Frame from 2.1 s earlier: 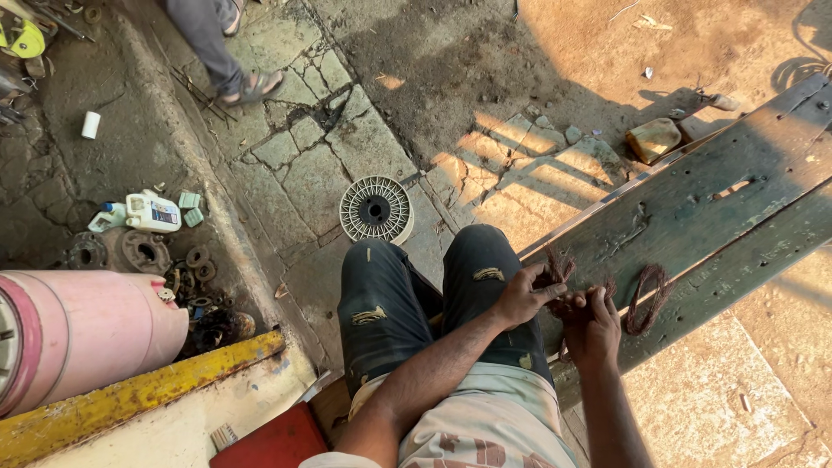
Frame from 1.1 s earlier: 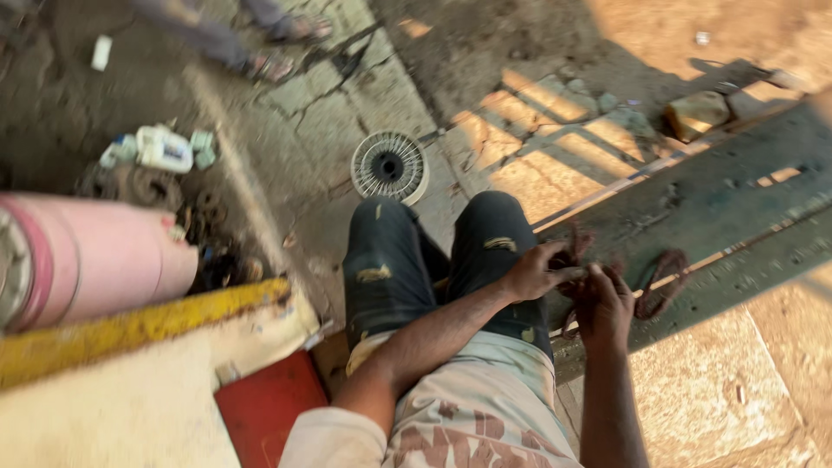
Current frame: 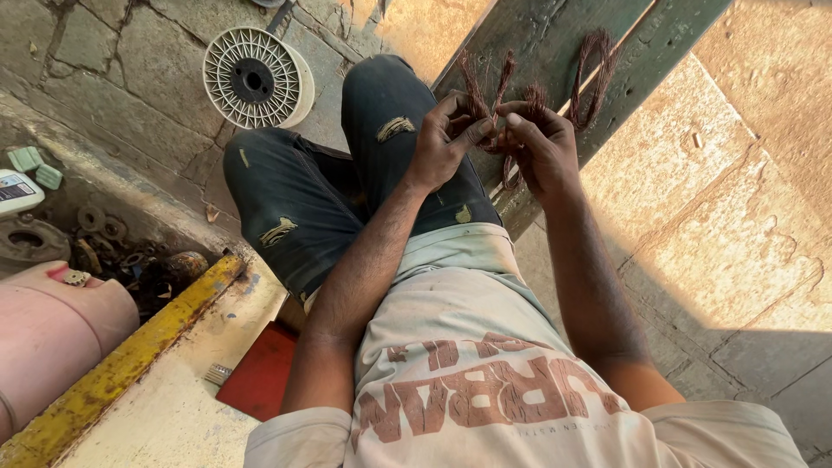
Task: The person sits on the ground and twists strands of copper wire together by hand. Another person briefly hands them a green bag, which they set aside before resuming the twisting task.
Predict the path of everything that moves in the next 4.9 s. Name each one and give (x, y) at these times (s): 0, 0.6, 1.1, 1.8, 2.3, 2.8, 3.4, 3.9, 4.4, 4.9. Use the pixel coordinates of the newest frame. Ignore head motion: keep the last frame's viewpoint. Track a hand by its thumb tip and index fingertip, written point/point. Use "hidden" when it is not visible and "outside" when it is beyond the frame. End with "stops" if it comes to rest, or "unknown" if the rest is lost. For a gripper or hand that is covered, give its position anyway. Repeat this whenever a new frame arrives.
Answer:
frayed copper wire bundle: (494, 114) (492, 121) (493, 121) (491, 121) (493, 125) (492, 126) (482, 116) (487, 77) (495, 58) (492, 61)
left hand: (491, 126)/(487, 119) (491, 133)/(489, 126) (492, 130)/(487, 121) (490, 130)/(485, 123) (492, 132)/(487, 124) (491, 134)/(488, 125) (467, 103)/(461, 100) (462, 40)/(454, 30) (491, 59)/(478, 32) (489, 51)/(479, 32)
right hand: (514, 122)/(506, 111) (510, 119)/(505, 112) (510, 113)/(507, 110) (507, 115)/(501, 116) (507, 118)/(501, 118) (506, 120)/(499, 116) (512, 112)/(507, 108) (532, 92)/(546, 64) (516, 116)/(518, 87) (510, 137)/(528, 91)

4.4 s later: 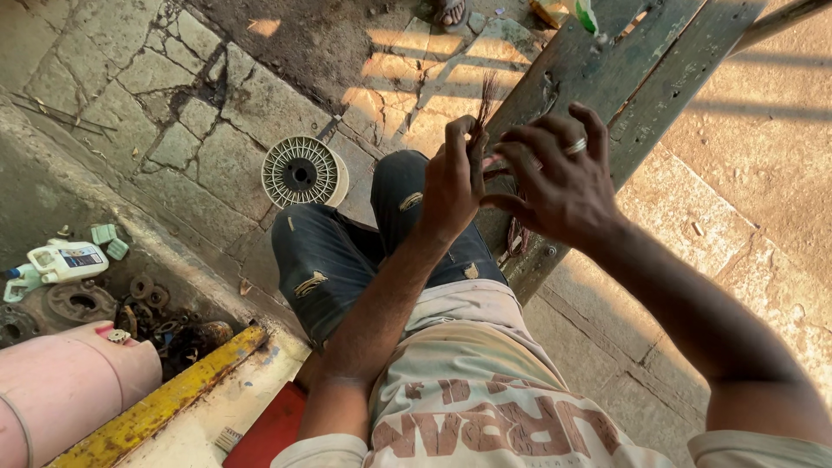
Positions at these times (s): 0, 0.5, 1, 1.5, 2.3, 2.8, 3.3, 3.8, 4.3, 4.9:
frayed copper wire bundle: (482, 140) (481, 143) (482, 150) (499, 162) (505, 176) stops
green shopping bag: (586, 16) (586, 16) (586, 16) (586, 16) (586, 16) outside outside outside (366, 63) (338, 78)
left hand: (482, 143)/(471, 125) (480, 137)/(473, 126) (481, 141)/(474, 127) (497, 145)/(496, 139) (392, 169)/(392, 152) outside outside outside (227, 4)/outside (162, 20)/outside
right hand: (502, 181)/(504, 162) (497, 195)/(509, 163) (498, 189)/(502, 166) (512, 166)/(512, 161) (552, 80)/(561, 55) unknown

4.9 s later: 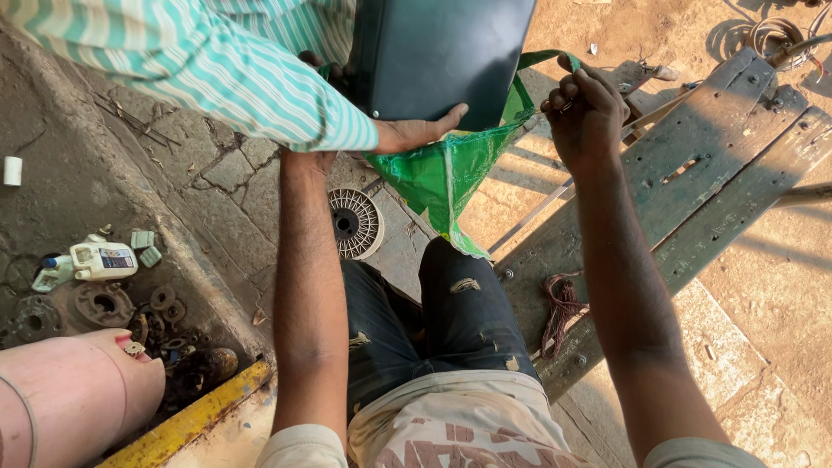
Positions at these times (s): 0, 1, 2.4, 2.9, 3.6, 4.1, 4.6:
green shopping bag: (449, 172) (430, 198) (435, 170) (510, 158) (478, 178) (461, 189) (446, 193)
left hand: (305, 82)/(316, 58) (331, 70)/(324, 46) (353, 63)/(353, 62) (390, 82)/(393, 75) (395, 103)/(401, 98) (356, 101)/(363, 94) (343, 116)/(351, 107)
right hand: (585, 73)/(566, 60) (546, 72)/(531, 61) (508, 3)/(498, 2) unknown

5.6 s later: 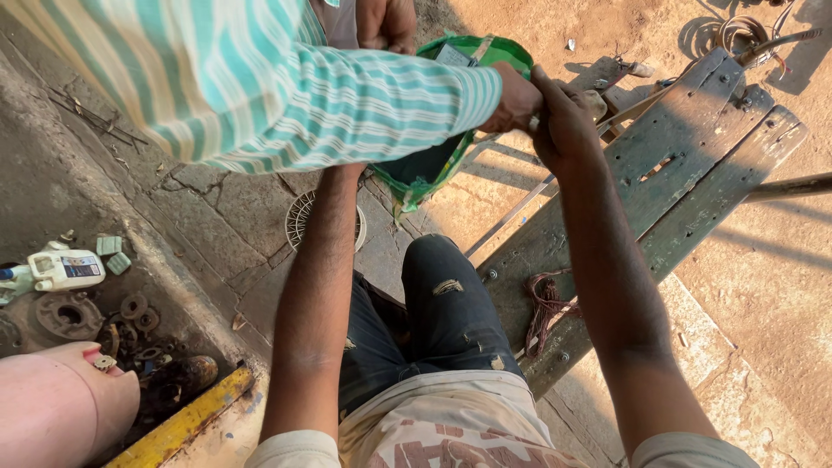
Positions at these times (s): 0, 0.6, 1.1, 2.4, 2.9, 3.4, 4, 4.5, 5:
frayed copper wire bundle: (543, 286) (543, 286) (543, 286) (543, 286) (556, 268) (567, 260) (568, 261) (565, 278) (503, 249)
green shopping bag: (439, 153) (524, 157) stops
left hand: (369, 94)/(366, 81) (355, 199)/(354, 194) (358, 238)/(356, 236) (360, 236)/(358, 234) (364, 238)/(362, 236) (372, 246)/(372, 245) (509, 246)/(525, 231) (543, 288)/(544, 277) (480, 230)/(498, 245)
right hand: (543, 76)/(519, 83) (561, 135)/(549, 112) outside (569, 314)/(586, 284) (567, 292)/(571, 281) (589, 270)/(587, 262) (611, 256)/(609, 243) (582, 263)/(578, 236) (585, 282)/(583, 261)

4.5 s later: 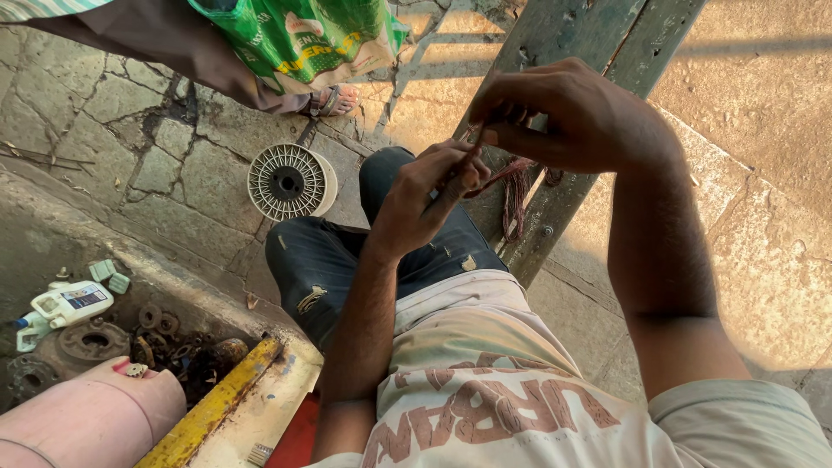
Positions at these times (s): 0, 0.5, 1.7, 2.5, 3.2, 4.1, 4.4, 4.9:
frayed copper wire bundle: (478, 159) (415, 150) (446, 182) (437, 170) (428, 180) (448, 172) stops
left hand: (471, 179)/(475, 168) (388, 138)/(413, 149) (421, 174)/(434, 170) (426, 181)/(431, 169) (411, 172)/(419, 174) (439, 185)/(448, 178) (447, 187)/(455, 174) (460, 193)/(453, 182)
right hand: (490, 135)/(478, 106) (514, 156)/(508, 136) (481, 152)/(469, 144) (456, 192)/(455, 134) (454, 184)/(447, 146) (467, 163)/(453, 144) (463, 171)/(452, 150) (460, 169)/(458, 160)

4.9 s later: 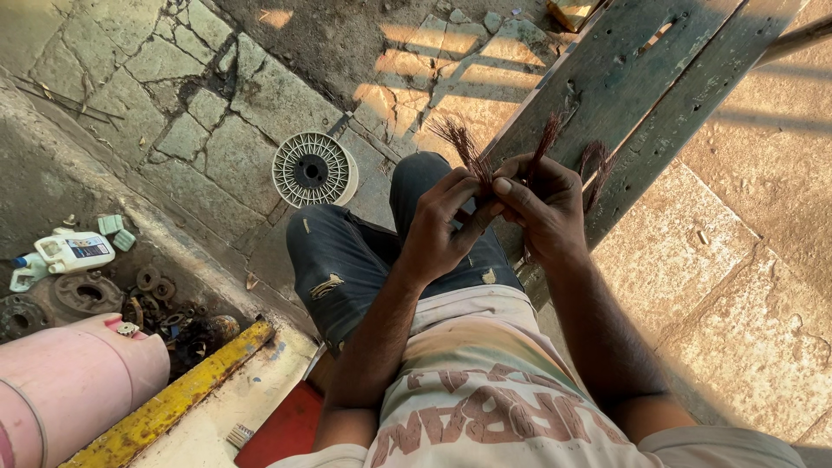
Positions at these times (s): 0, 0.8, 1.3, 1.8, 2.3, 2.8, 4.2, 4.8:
left hand: (499, 207)/(494, 195) (495, 208)/(492, 195) (491, 206)/(491, 194) (479, 201)/(484, 189) (486, 204)/(488, 192) (494, 206)/(492, 194) (492, 210)/(490, 196) (485, 203)/(487, 189)
right hand: (504, 184)/(502, 175) (503, 185)/(499, 175) (511, 184)/(507, 177) (518, 179)/(512, 179) (521, 178)/(513, 170) (502, 185)/(498, 178) (509, 187)/(506, 182) (529, 178)/(519, 172)

